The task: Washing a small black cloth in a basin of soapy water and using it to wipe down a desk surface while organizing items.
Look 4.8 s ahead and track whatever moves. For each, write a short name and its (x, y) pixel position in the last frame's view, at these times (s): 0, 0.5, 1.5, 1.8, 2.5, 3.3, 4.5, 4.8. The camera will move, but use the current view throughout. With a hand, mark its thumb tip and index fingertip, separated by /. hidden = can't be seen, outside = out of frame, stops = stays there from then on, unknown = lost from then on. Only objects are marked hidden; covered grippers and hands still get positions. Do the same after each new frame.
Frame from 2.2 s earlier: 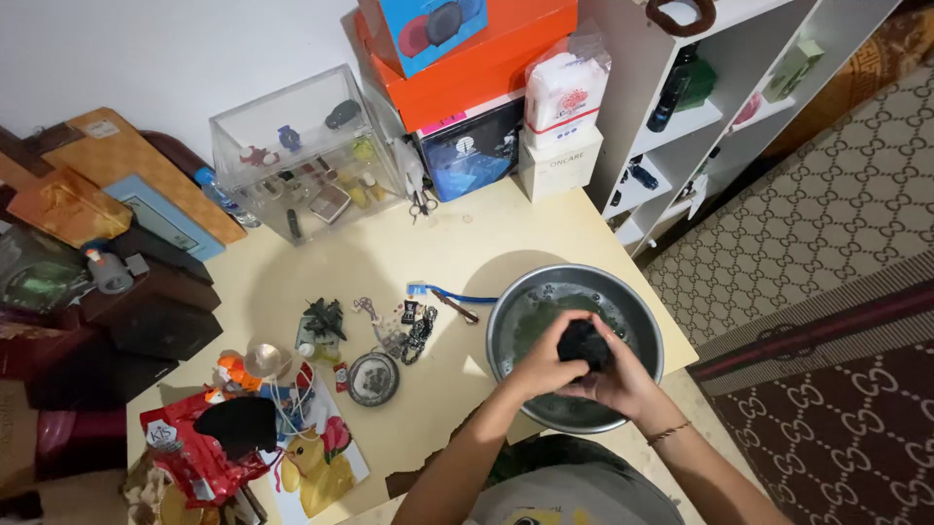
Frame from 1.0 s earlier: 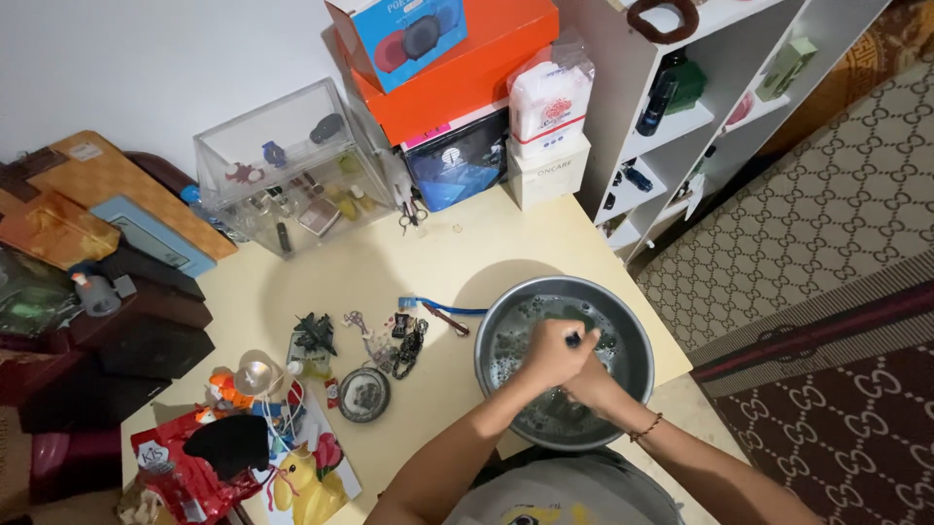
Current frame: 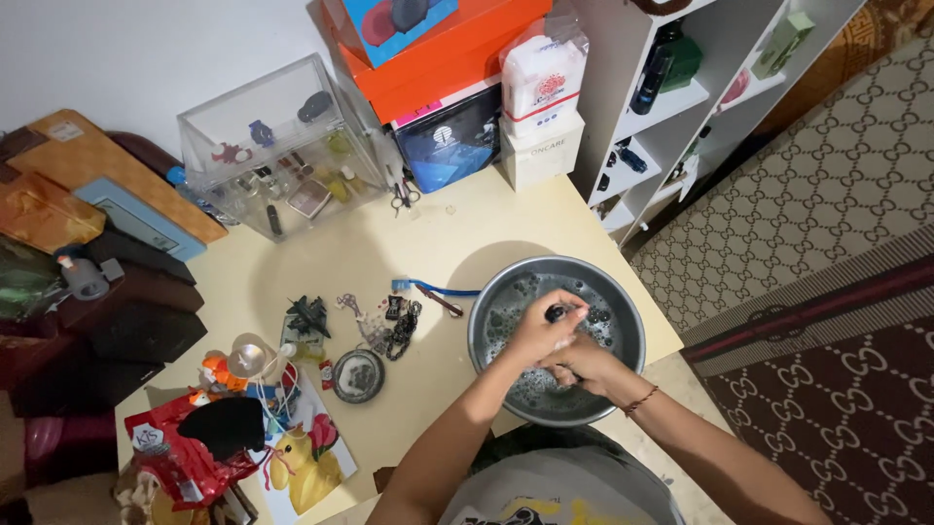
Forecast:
small black cloth: (556, 316) (551, 309) (566, 330) (582, 323) (564, 352) (452, 408) (448, 415) (448, 415)
left hand: (587, 314)/(585, 309) (572, 292)/(587, 282) (562, 293)/(587, 277) (565, 293)/(575, 276) (496, 347)/(533, 342) (430, 396)/(420, 384) (419, 380)/(421, 364) (416, 368)/(416, 355)
right hand: (538, 361)/(543, 358) (545, 343)/(553, 332) (558, 343)/(569, 314) (564, 348)/(575, 307) (583, 311)/(582, 303) (446, 356)/(447, 347) (485, 257)/(475, 250) (469, 355)/(469, 353)

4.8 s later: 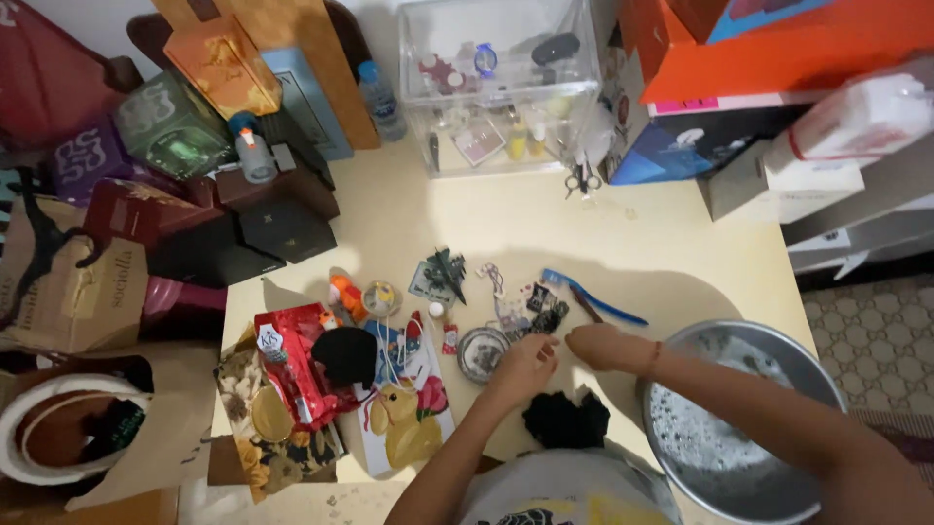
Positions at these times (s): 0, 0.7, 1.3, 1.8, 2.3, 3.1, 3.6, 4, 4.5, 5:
blue toothbrush: (595, 300) (588, 296) (592, 290) (572, 172) (458, 70) (440, 78) (456, 70) stops
round metal tin: (482, 356) (482, 356) (482, 356) (482, 356) (482, 356) (482, 356) (491, 349) (495, 355) (543, 351) (553, 345)
round clear-top tin lid: (482, 354) (482, 354) (482, 354) (482, 354) (482, 354) (482, 354) (491, 347) (495, 355) (543, 351) (512, 336)
left hand: (554, 360)/(554, 344) (558, 385)/(558, 370) (549, 393)/(549, 377) (552, 395)/(551, 377) (550, 393)/(549, 377) (548, 395)/(546, 381) (513, 375)/(469, 327) (512, 380)/(461, 329) (574, 398)/(560, 329) (533, 335)/(505, 305)
right hand: (587, 355)/(586, 352) (603, 349)/(615, 338) (624, 301)/(624, 301) (605, 206)/(608, 201) (509, 79)/(512, 77) (494, 110)/(479, 90) (524, 328)/(509, 315) (500, 331)/(496, 326) (573, 316)/(530, 322) (596, 327)/(558, 292)

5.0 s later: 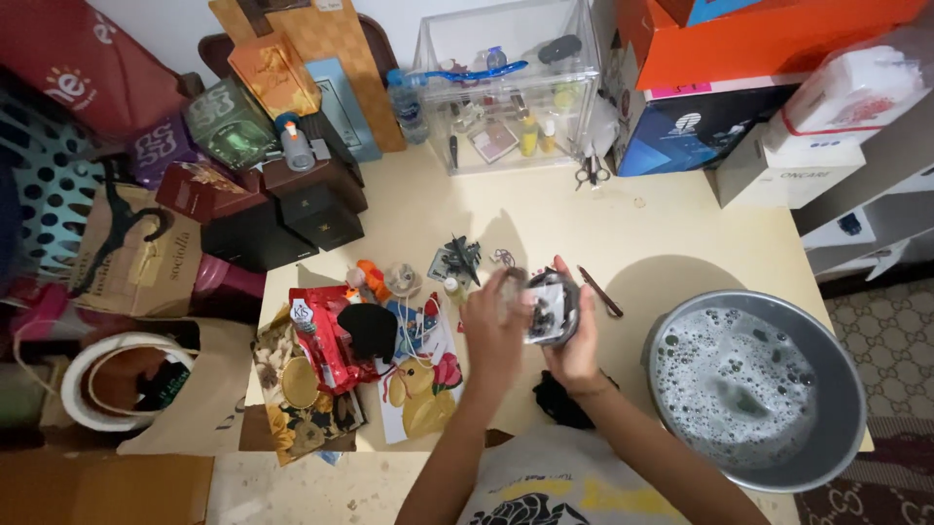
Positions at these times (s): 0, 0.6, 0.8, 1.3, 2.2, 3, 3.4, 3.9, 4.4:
round metal tin: (550, 309) (550, 308) (536, 313) (487, 335) (438, 315) (453, 317) (477, 290) (487, 268) (500, 266)
round clear-top tin lid: (511, 299) (486, 349) (481, 341) (472, 343) (442, 349) stops
long thin silver chain: hidden hidden hidden hidden (515, 293) (504, 279) (507, 205) (487, 119) hidden
left hand: (530, 296)/(505, 272) (460, 336)/(483, 344) (470, 334)/(457, 328) (449, 319)/(488, 297) (397, 307)/(425, 276) (412, 307)/(438, 281) (436, 279)/(465, 256) (451, 257)/(479, 239) (464, 253)/(495, 235)
right hand: (587, 286)/(554, 258) (578, 285)/(536, 279) (564, 291)/(522, 288) (513, 303)/(503, 313) (511, 278)/(514, 271) (509, 262)/(521, 258) (529, 152)/(531, 150) outside unknown

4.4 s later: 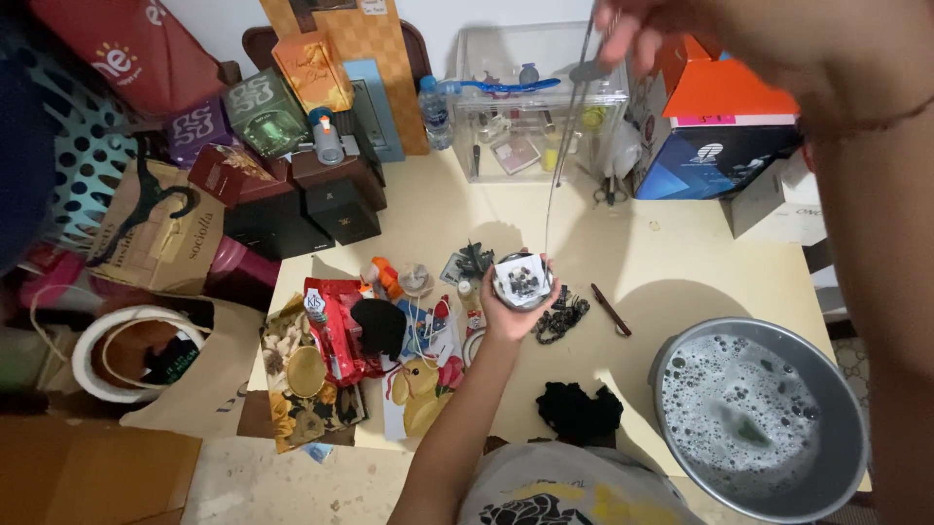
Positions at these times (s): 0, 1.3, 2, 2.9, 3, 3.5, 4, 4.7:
round metal tin: (522, 281) (525, 291) (439, 296) (470, 299) (480, 299) (512, 305) (486, 305) (448, 304)
small silver chain: hidden hidden (529, 310) (510, 259) (508, 259) hidden hidden hidden
left hand: (491, 265)/(523, 251) (488, 273)/(519, 263) (403, 290)/(433, 260) (437, 288)/(466, 264) (446, 284)/(477, 262) (477, 283)/(512, 266) (480, 284)/(506, 266) (413, 297)/(443, 272)

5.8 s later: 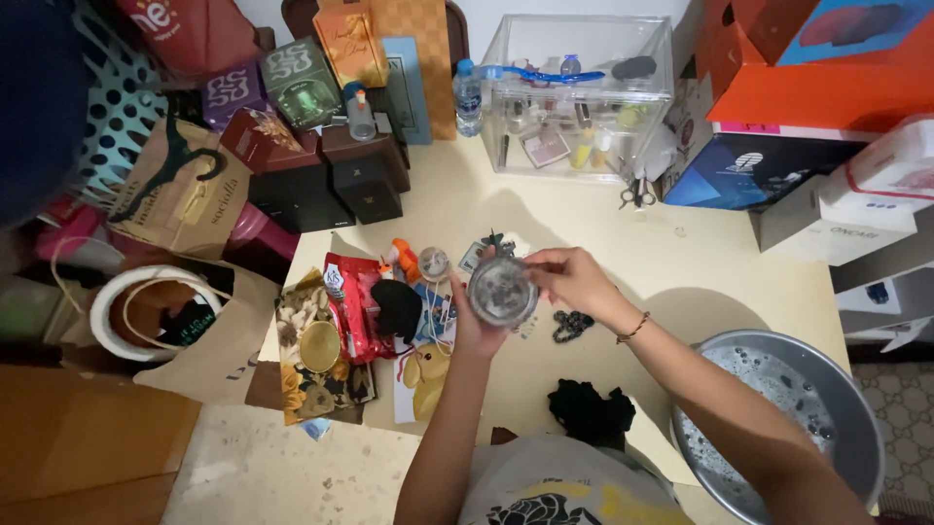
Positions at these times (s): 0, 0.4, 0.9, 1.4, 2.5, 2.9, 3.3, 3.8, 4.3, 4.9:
round metal tin: (501, 293) (517, 289) (523, 291) (532, 279) (651, 83) (654, 66) (648, 72) stops
round clear-top tin lid: (502, 289) (521, 283) (525, 286) (536, 274) (653, 79) (655, 61) (648, 67) stops
bunch of dark bracelets: (572, 325) (572, 325) (572, 325) (572, 325) (572, 325) (572, 325) (581, 318) (571, 314) (586, 205) (664, 60)
left hand: (451, 274)/(489, 252) (490, 275)/(508, 251) (492, 273)/(512, 267) (497, 259)/(522, 255) (496, 301)/(518, 290) (503, 308)/(525, 301) (565, 332)/(558, 311) (570, 328)/(563, 311) (585, 214)/(589, 187) (513, 280)/(512, 263)
right hand: (530, 278)/(521, 270) (546, 278)/(546, 270) (549, 275)/(538, 282) (558, 287)/(546, 284) (650, 96)/(646, 101) (653, 90)/(638, 115) (591, 300)/(585, 287) (579, 306)/(564, 291) (599, 214)/(574, 189) (669, 52)/(661, 39)

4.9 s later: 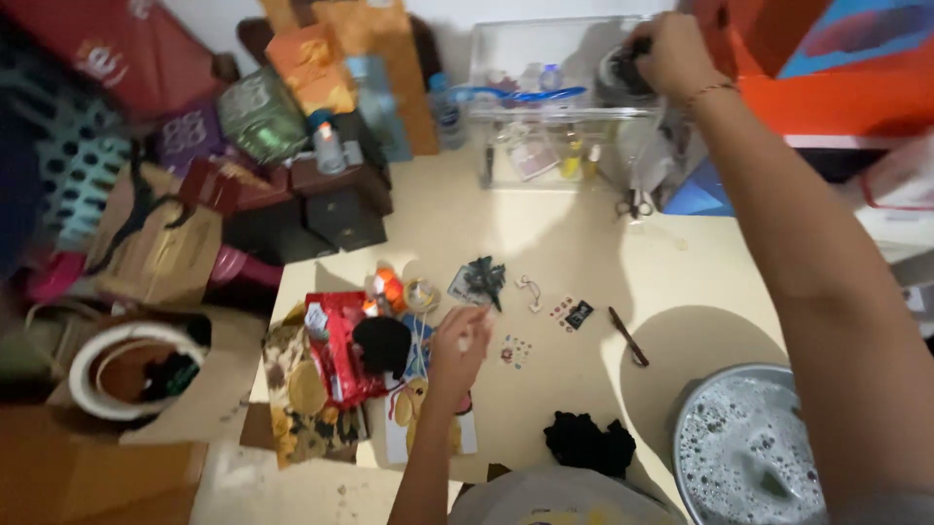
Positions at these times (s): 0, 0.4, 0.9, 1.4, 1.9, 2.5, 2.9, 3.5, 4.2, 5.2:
dark toy fighter jet: (485, 280) (485, 280) (485, 280) (485, 280) (485, 280) (485, 280) (474, 286) (495, 65) (493, 51) (496, 54)
small white-capped bottle: (466, 316) (466, 316) (466, 316) (466, 316) (466, 316) (466, 316) (466, 316) (466, 316) (466, 316) (535, 237)
left hand: (487, 326)/(486, 306) (421, 381)/(417, 368) (407, 386)/(403, 385) (425, 358)/(416, 350) (441, 374)/(422, 359) (432, 312)/(428, 306) (451, 287)/(447, 279) (462, 250)/(462, 243) (451, 347)/(443, 333) (492, 337)/(469, 311)
right hand: (638, 55)/(629, 42) (632, 66)/(623, 46) (530, 226)/(520, 217) (509, 360)/(507, 346) (470, 384)/(474, 369) (502, 309)/(512, 311) (489, 305)/(501, 317) (511, 108)/(521, 118) (497, 79)/(518, 76) (528, 258)/(531, 239)

